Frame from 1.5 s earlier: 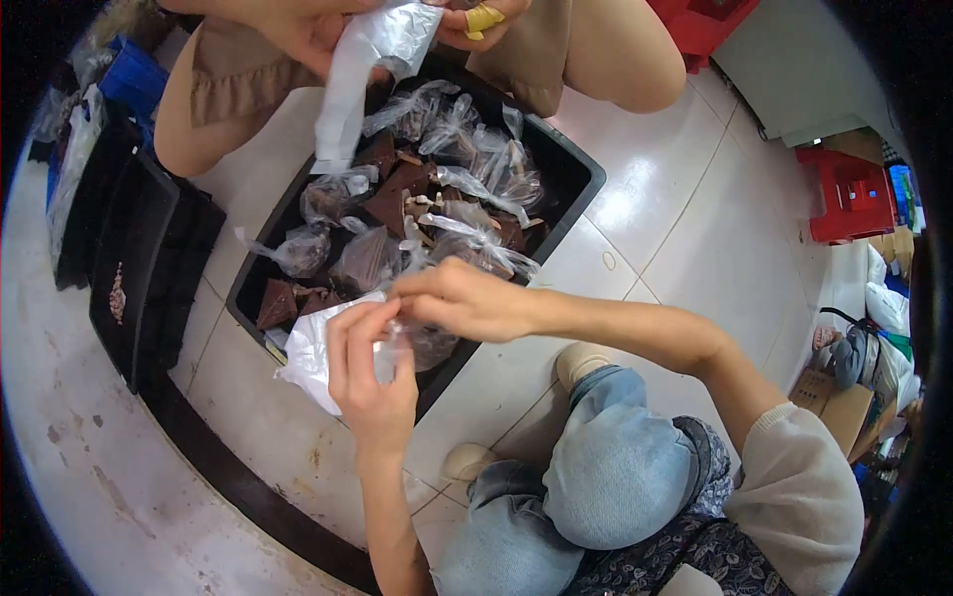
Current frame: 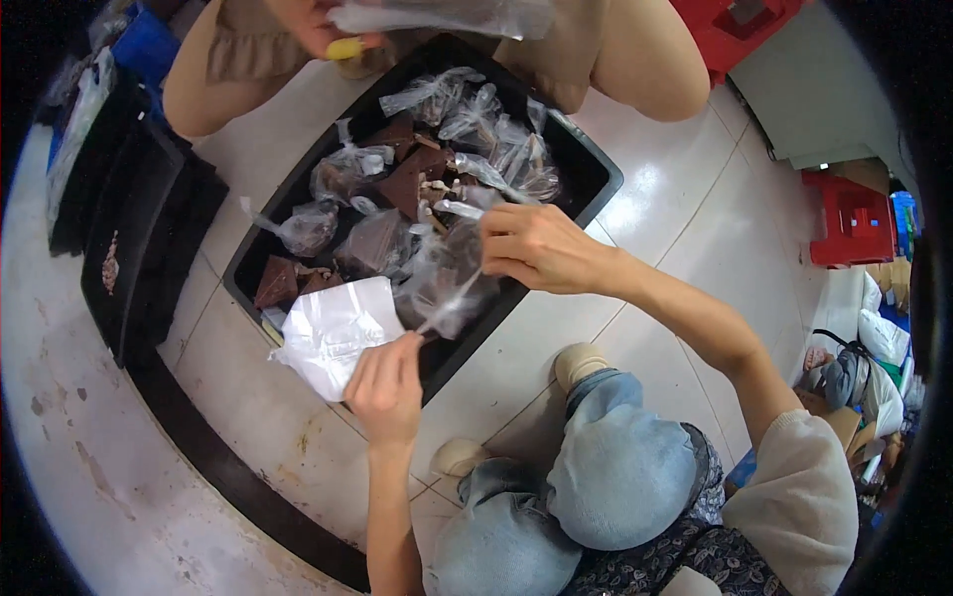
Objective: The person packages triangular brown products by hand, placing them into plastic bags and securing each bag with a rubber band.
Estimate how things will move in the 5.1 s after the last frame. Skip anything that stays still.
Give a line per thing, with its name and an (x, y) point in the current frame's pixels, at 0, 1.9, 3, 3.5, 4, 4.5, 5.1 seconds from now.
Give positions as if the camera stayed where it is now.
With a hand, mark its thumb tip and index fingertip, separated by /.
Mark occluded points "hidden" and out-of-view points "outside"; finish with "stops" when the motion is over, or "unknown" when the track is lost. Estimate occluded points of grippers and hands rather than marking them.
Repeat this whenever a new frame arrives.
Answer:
brown triangular product in a clear bag: (444, 291) hidden hidden hidden (484, 218) stops
clear plastic bag: hidden (496, 215) (453, 297) (447, 255) (425, 279) (407, 272) (385, 311)
brown triangular product: hidden hidden (430, 131) (430, 131) (430, 131) (409, 171) (383, 224)
left hand: (412, 344)/(407, 334) (410, 279)/(384, 251) (356, 320)/(367, 318) (437, 272)/(433, 273) (384, 287)/(383, 287) (396, 316)/(393, 283) (367, 298)/(363, 268)
right hand: (493, 269)/(502, 260) (538, 203)/(540, 186) (469, 236)/(481, 232) (474, 240)/(484, 220) (448, 205)/(443, 230) (424, 148)/(404, 133) (358, 261)/(366, 204)

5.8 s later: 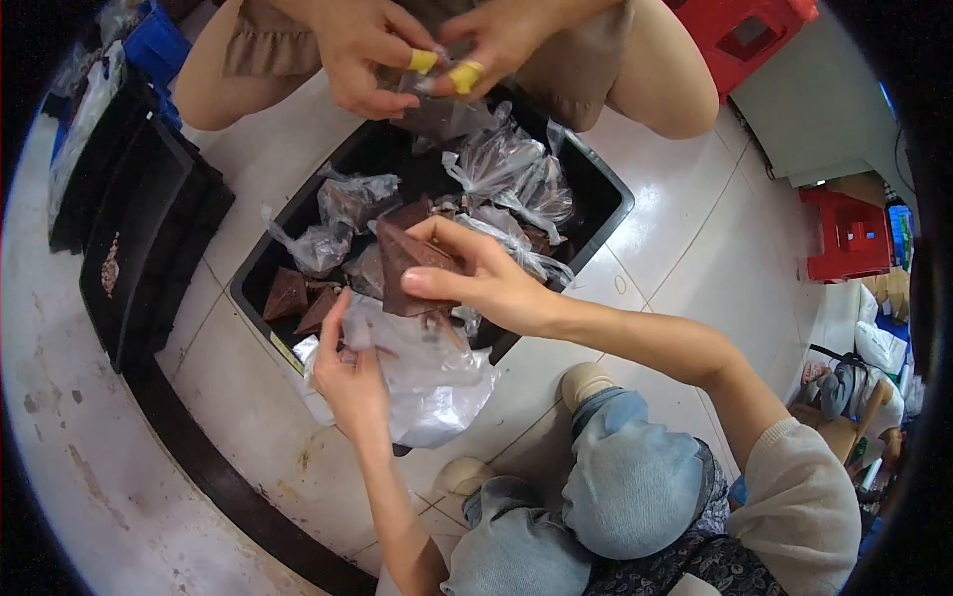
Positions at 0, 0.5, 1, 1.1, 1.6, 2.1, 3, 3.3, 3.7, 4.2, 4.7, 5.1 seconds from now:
clear plastic bag: (405, 346) (387, 328) (395, 316) (383, 310) (378, 297) (348, 297) (480, 283) (510, 267) (500, 234) (518, 264) (558, 296) (566, 295)
brown triangular product: (412, 271) (397, 294) (412, 306) (394, 313) (367, 307) (346, 293) (469, 268) (489, 252) (470, 230) (497, 240) (550, 287) (562, 302)
left hand: (363, 340)/(351, 292) (364, 350)/(349, 300) (359, 323)/(359, 324) (353, 323)/(352, 329) (343, 328)/(339, 330) (296, 351)/(297, 343) (423, 343)/(403, 335) (453, 256)/(425, 258) (387, 304)/(394, 300) (402, 367)/(400, 320) (526, 351)/(497, 339) (510, 292)/(515, 296)
right hand: (404, 293)/(400, 255) (405, 306)/(385, 277) (419, 342)/(417, 274) (416, 338)/(390, 272) (402, 295)/(384, 263) (419, 239)/(418, 232) (551, 276)/(537, 259) (550, 262)/(550, 252) (553, 251)/(564, 234) (588, 247)/(597, 237) (585, 305)/(587, 305) (554, 276)/(537, 256)

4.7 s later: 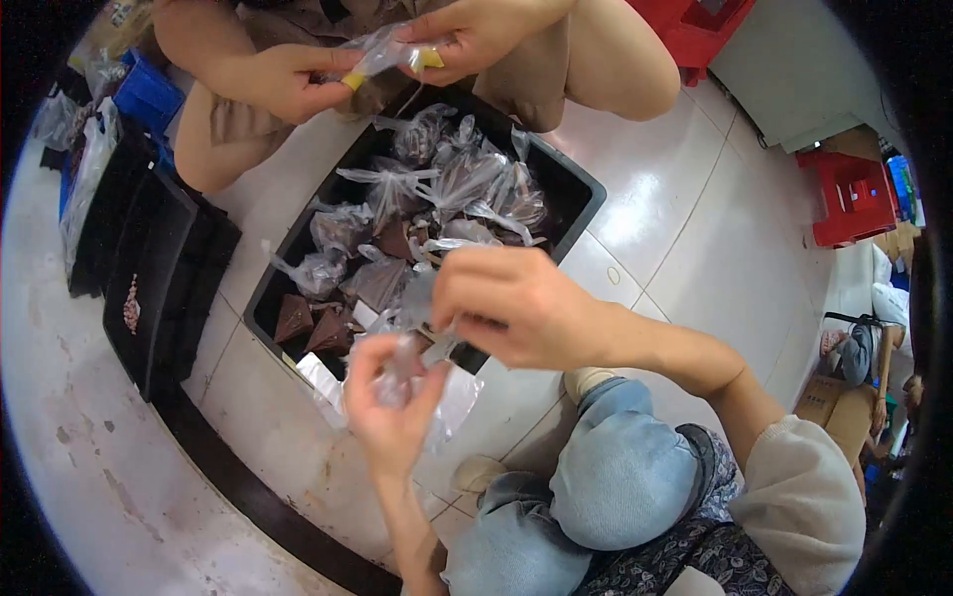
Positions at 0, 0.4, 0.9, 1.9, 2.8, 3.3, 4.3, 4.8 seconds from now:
clear plastic bag: (417, 313) (446, 308) (452, 306) (460, 306) (386, 338) (386, 338) hidden hidden
brown triangular product: (420, 305) (450, 313) (460, 310) (464, 309) (386, 340) (386, 340) hidden hidden
clear plastic bag: hidden hidden hidden hidden (419, 386) (378, 366) (400, 380) (352, 411)
left hand: (427, 354)/(406, 346) (420, 308)/(430, 310) (427, 308)/(424, 302) (431, 311)/(428, 303) (381, 381)/(346, 310) (360, 366)/(362, 339) (394, 371)/(380, 361) (338, 410)/(333, 412)
right hand: (462, 314)/(453, 316) (449, 292)/(427, 279) (442, 303)/(436, 291) (430, 289)/(440, 305) (447, 278)/(453, 236) (411, 361)/(420, 354) (387, 364)/(391, 357) (360, 381)/(359, 392)

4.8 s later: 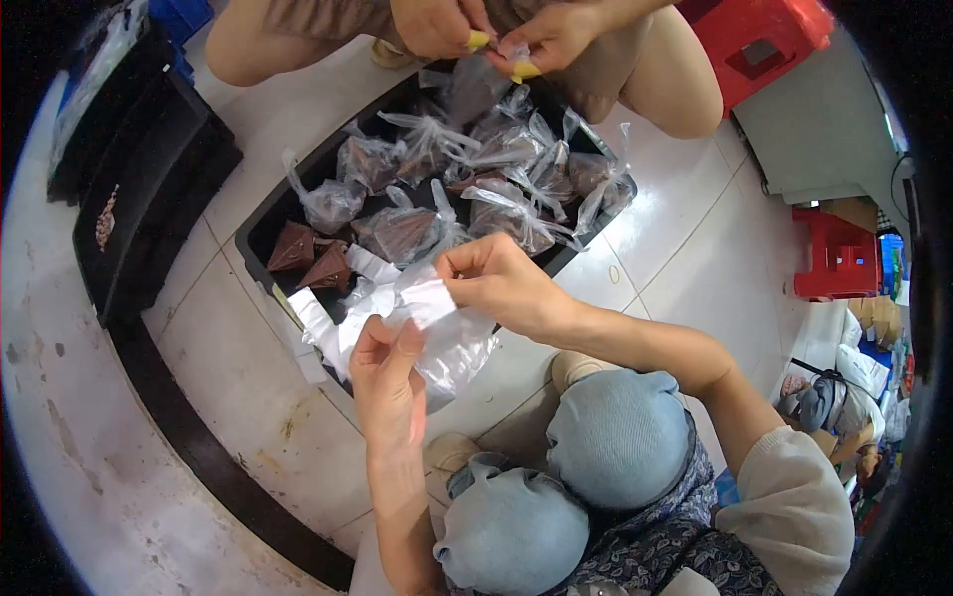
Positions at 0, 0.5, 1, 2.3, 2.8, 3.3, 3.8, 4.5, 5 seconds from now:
clear plastic bag: (432, 328) (367, 327) (355, 349) (461, 289) (459, 295) (462, 281) (457, 296) (542, 274) (559, 252)
brown triangular product: (328, 268) (328, 268) (328, 268) (400, 338) (410, 344) (417, 328) (401, 340) (452, 287) (448, 279)
left hand: (416, 323)/(404, 326) (383, 356)/(372, 367) (285, 367)/(296, 354) (392, 302)/(413, 263) (397, 316)/(412, 289) (416, 296)/(418, 262) (393, 304)/(407, 285) (477, 284)/(459, 280) (471, 289)/(455, 265)
right hand: (449, 291)/(444, 305) (400, 330)/(382, 325) (325, 280)/(334, 277) (504, 230)/(498, 236) (503, 237)/(500, 248) (494, 250)/(502, 227) (526, 262)/(521, 243) (580, 200)/(580, 195) (597, 216)/(600, 209)

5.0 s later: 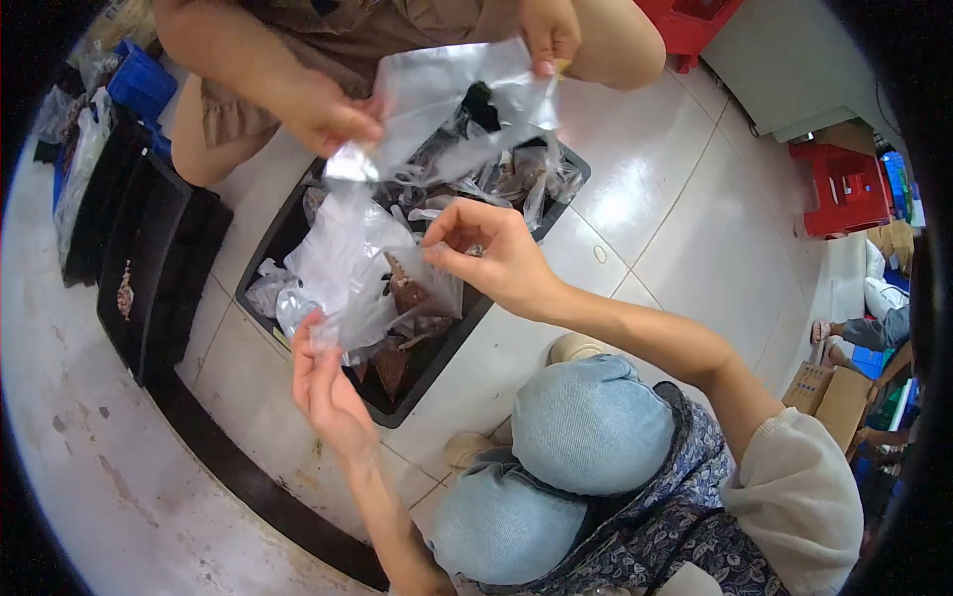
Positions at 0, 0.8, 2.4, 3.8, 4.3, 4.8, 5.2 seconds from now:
stack of plastic bags: (343, 261) (343, 261) (343, 261) (240, 407) (237, 479) (165, 462) (213, 427)
clear plastic bag: (399, 298) (425, 300) (411, 298) hidden hidden hidden hidden
brown triangular product: (414, 298) (430, 310) (411, 302) hidden hidden hidden hidden
clear plastic bag: hidden hidden hidden (299, 399) (264, 466) (220, 454) (260, 320)
left hand: (329, 344)/(323, 326) (383, 277)/(398, 279) (405, 336)/(401, 337) (220, 432)/(231, 416) (205, 496)/(209, 461) (180, 476)/(172, 450) (179, 438)/(172, 452)
right hand: (430, 256)/(438, 246) (417, 265)/(412, 256) (452, 233)/(456, 232) (301, 366)/(322, 370) (267, 494)/(231, 448) (225, 439)/(240, 423) (301, 261)/(301, 249)

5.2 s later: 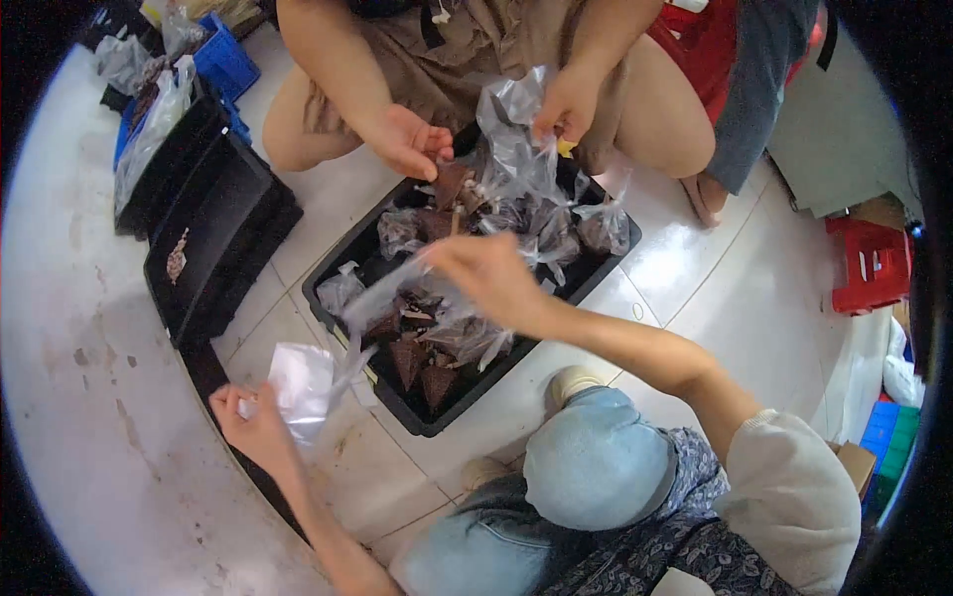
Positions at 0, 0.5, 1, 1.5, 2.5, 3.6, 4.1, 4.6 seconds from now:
stack of plastic bags: (301, 387) (404, 436) (367, 445) (386, 429) (382, 450) (390, 435) (387, 446) (383, 438)
clear plastic bag: (380, 305) (453, 319) (363, 373) (382, 381) (376, 376) (364, 395) (374, 397) (364, 395)
brown triangular product: hidden hidden hidden (352, 332) (352, 332) (361, 389) (366, 397) (357, 395)
left hand: (259, 393)/(249, 403) (423, 369)/(373, 320) (340, 392)/(353, 392) (365, 385)/(366, 386) (342, 408)/(347, 412) (355, 394)/(351, 388) (358, 420)/(347, 417) (348, 421)/(346, 418)
right hand: (432, 267)/(428, 258) (453, 257)/(461, 287) (365, 356)/(374, 337) (377, 379)/(378, 373) (385, 323)/(386, 332) (383, 394)/(366, 364) (396, 393)/(397, 379) (380, 373)/(384, 370)

